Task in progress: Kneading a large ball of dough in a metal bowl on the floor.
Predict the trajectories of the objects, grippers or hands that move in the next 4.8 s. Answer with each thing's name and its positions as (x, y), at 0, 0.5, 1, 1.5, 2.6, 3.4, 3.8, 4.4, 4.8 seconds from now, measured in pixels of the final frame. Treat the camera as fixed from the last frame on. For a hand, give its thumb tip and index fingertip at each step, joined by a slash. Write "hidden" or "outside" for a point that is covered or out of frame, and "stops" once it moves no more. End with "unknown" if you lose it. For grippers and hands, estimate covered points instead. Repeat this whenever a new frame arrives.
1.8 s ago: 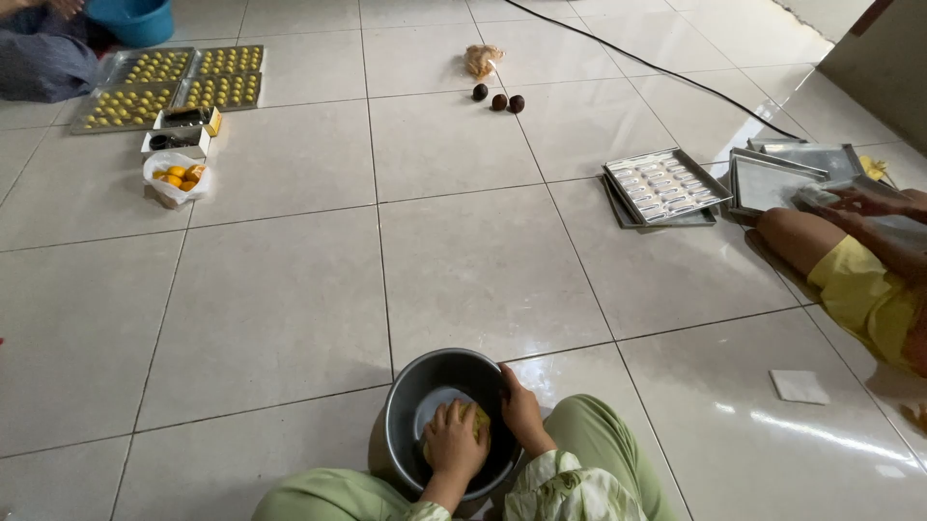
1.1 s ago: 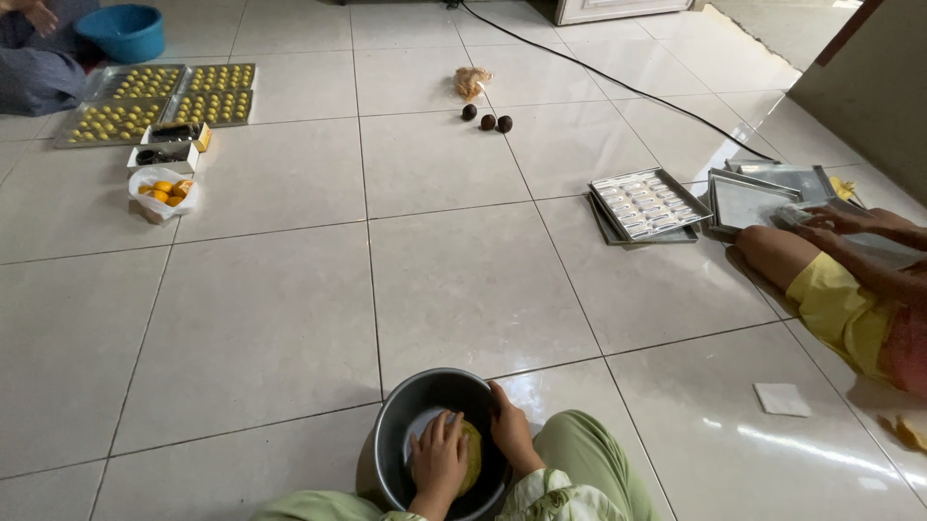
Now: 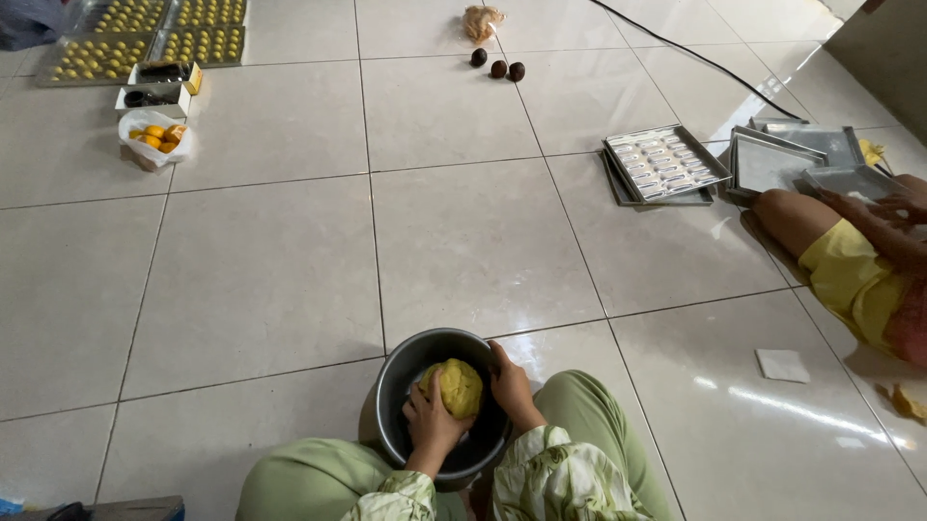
yellow dough ball: (453, 389) (447, 404) (453, 392) (449, 398) (447, 400) (447, 396) (456, 387) (450, 409) (444, 403)
left hand: (468, 421)/(440, 368) (456, 415)/(433, 379) (485, 383)/(473, 365) (453, 405)/(423, 379) (466, 413)/(442, 377) (461, 437)/(428, 375) (459, 418)/(437, 371) (465, 413)/(458, 384) (464, 384)/(447, 355)

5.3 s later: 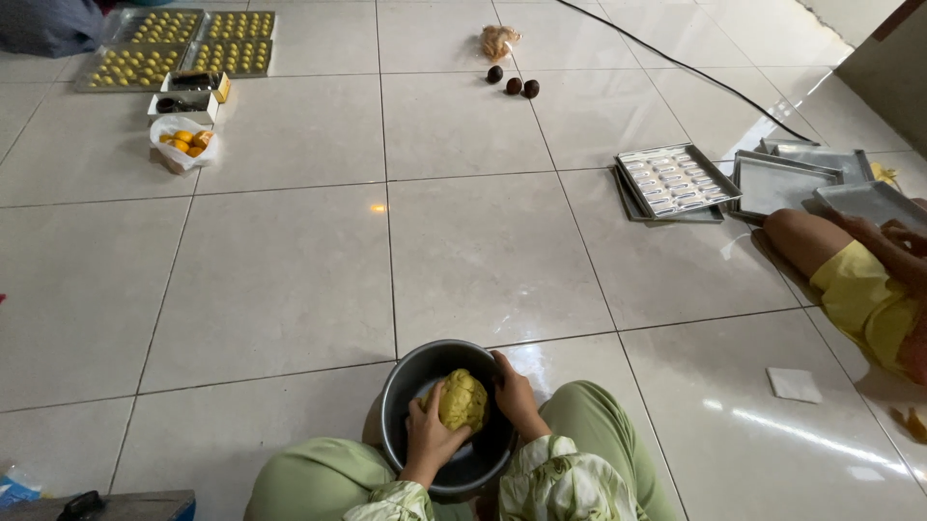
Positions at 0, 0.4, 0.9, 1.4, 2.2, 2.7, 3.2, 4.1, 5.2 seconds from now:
left hand: (465, 430)/(442, 382) (465, 426)/(454, 389) (460, 391)/(461, 373) (488, 410)/(485, 392) (493, 429)/(490, 407) (487, 431)/(488, 408) (480, 426)/(455, 374) (463, 427)/(450, 386) (466, 424)/(440, 389)

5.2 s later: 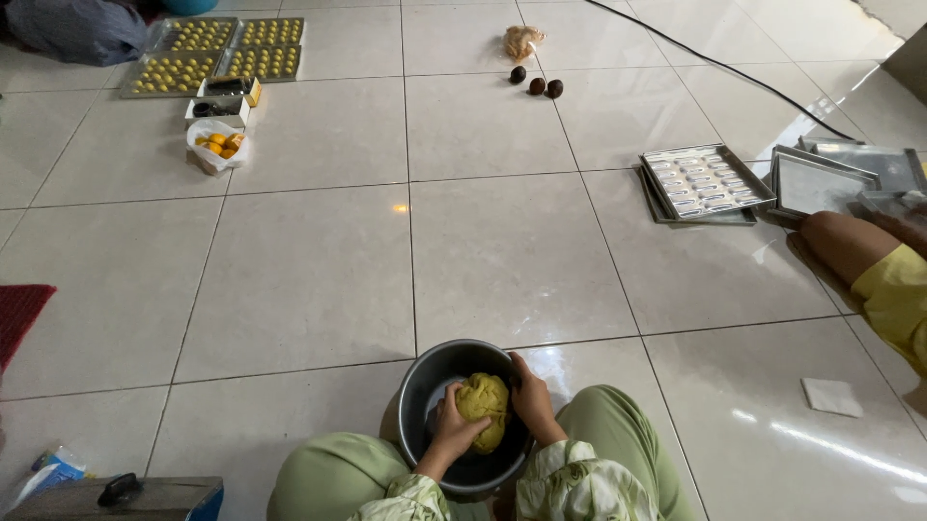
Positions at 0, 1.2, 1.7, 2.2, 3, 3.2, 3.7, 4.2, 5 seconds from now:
yellow dough ball: (481, 410) (471, 422) (476, 406) (464, 417) (470, 408) (468, 414) (470, 419) (465, 413) (469, 430)
left hand: (487, 421)/(462, 385) (494, 453)/(496, 426) (486, 409)/(481, 387) (421, 387)/(417, 357) (417, 388)/(419, 356) (419, 387)/(420, 357) (416, 387)/(416, 358) (419, 387)/(421, 358) (422, 389)/(425, 360)
right hand: (515, 384)/(511, 354) (515, 385)/(511, 353) (519, 386)/(516, 352) (450, 412)/(451, 383) (471, 422)/(473, 394) (469, 437)/(470, 408) (437, 413)/(445, 402) (438, 384)/(453, 386) (461, 423)/(462, 398)

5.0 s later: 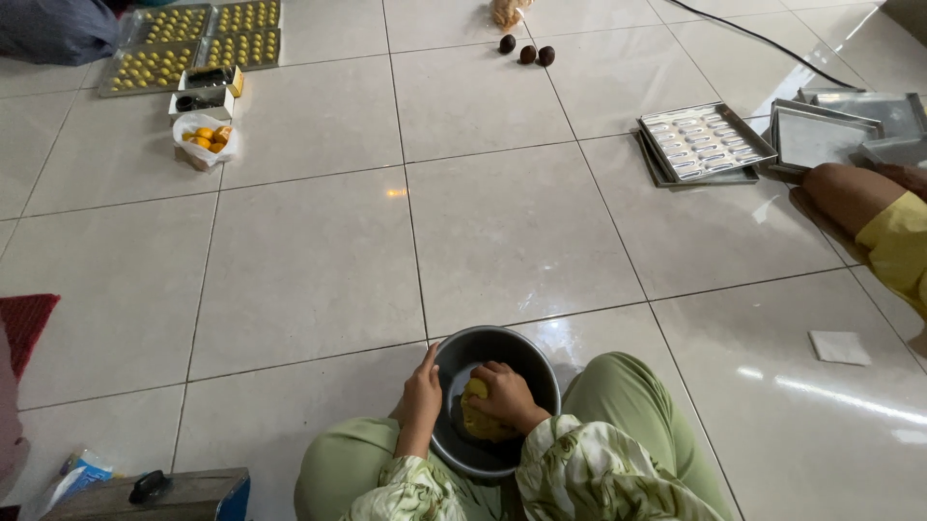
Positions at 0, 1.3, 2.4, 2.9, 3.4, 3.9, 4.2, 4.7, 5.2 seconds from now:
yellow dough ball: (484, 408) (486, 406) (482, 391) (476, 393) (472, 401) (479, 394) (475, 390) (481, 393) (479, 403)
right hand: (475, 402)/(474, 377) (475, 425)/(461, 402) (479, 386)/(480, 363) (477, 388)/(481, 357) (467, 402)/(474, 366) (470, 417)/(471, 390) (464, 378)/(463, 348) (473, 386)/(469, 358) (456, 410)/(456, 391)

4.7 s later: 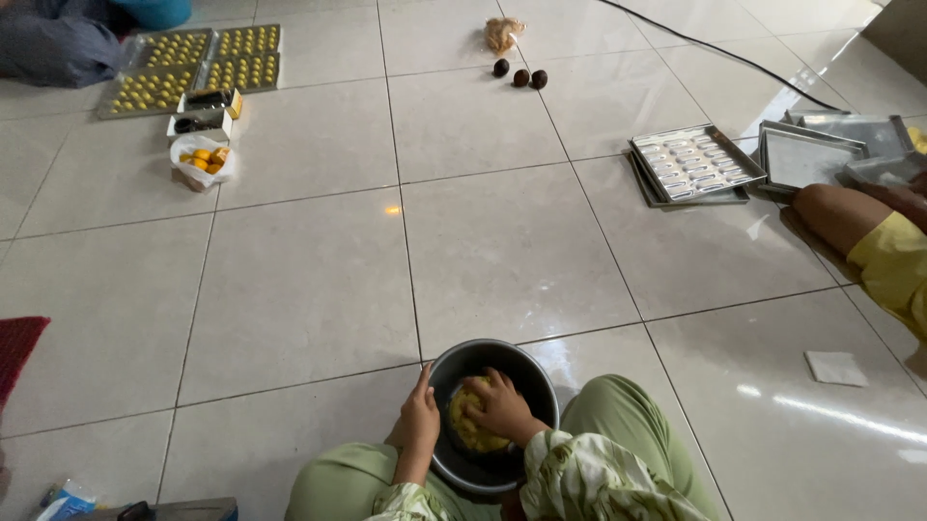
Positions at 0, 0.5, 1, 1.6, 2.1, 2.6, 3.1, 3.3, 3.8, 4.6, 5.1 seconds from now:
left hand: (429, 394)/(428, 363) (430, 393)/(429, 363) (430, 396)/(428, 363) (432, 397)/(429, 364) (432, 395)/(431, 364) (431, 397)/(431, 364) (427, 397)/(426, 365) (425, 392)/(421, 363) (500, 392)/(486, 378) (497, 396)/(477, 371) (509, 419)/(503, 388)
right hand: (468, 409)/(464, 380) (451, 435)/(452, 414) (473, 399)/(478, 391) (464, 389)/(472, 379) (468, 418)/(468, 387) (457, 444)/(450, 407) (473, 405)/(473, 380) (474, 435)/(464, 405) (521, 371)/(527, 338) (527, 376)/(524, 348) (526, 379)/(522, 351)

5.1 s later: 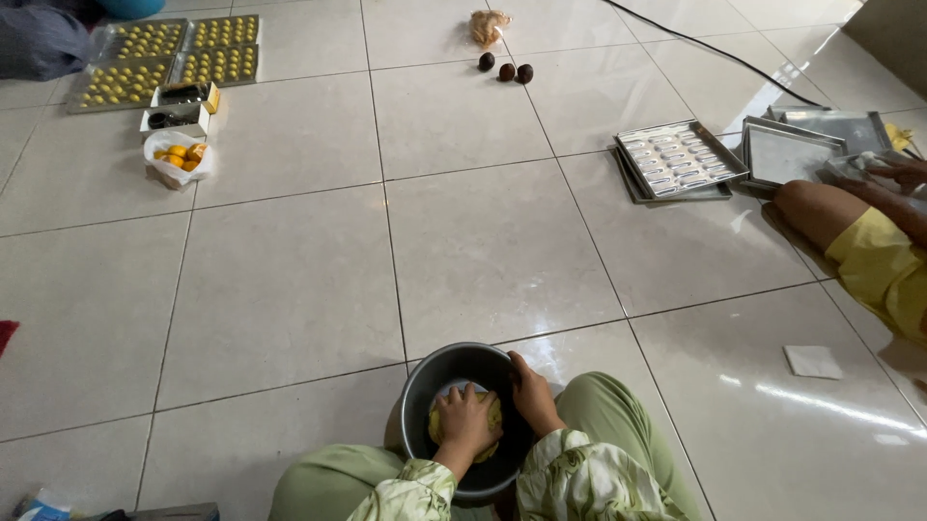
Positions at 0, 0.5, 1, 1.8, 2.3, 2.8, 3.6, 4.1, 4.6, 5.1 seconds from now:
yellow dough ball: (463, 423) (476, 411) (475, 416) (466, 413) (472, 407) (464, 398) (468, 414) (459, 400) (468, 419) (460, 406)
left hand: (498, 422)/(492, 390) (464, 414)/(453, 402) (507, 435)/(500, 402) (484, 402)/(490, 389) (493, 421)/(481, 384) (472, 408)/(464, 388) (506, 432)/(496, 394) (499, 408)/(478, 370) (489, 449)/(493, 400) (463, 416)/(449, 390)

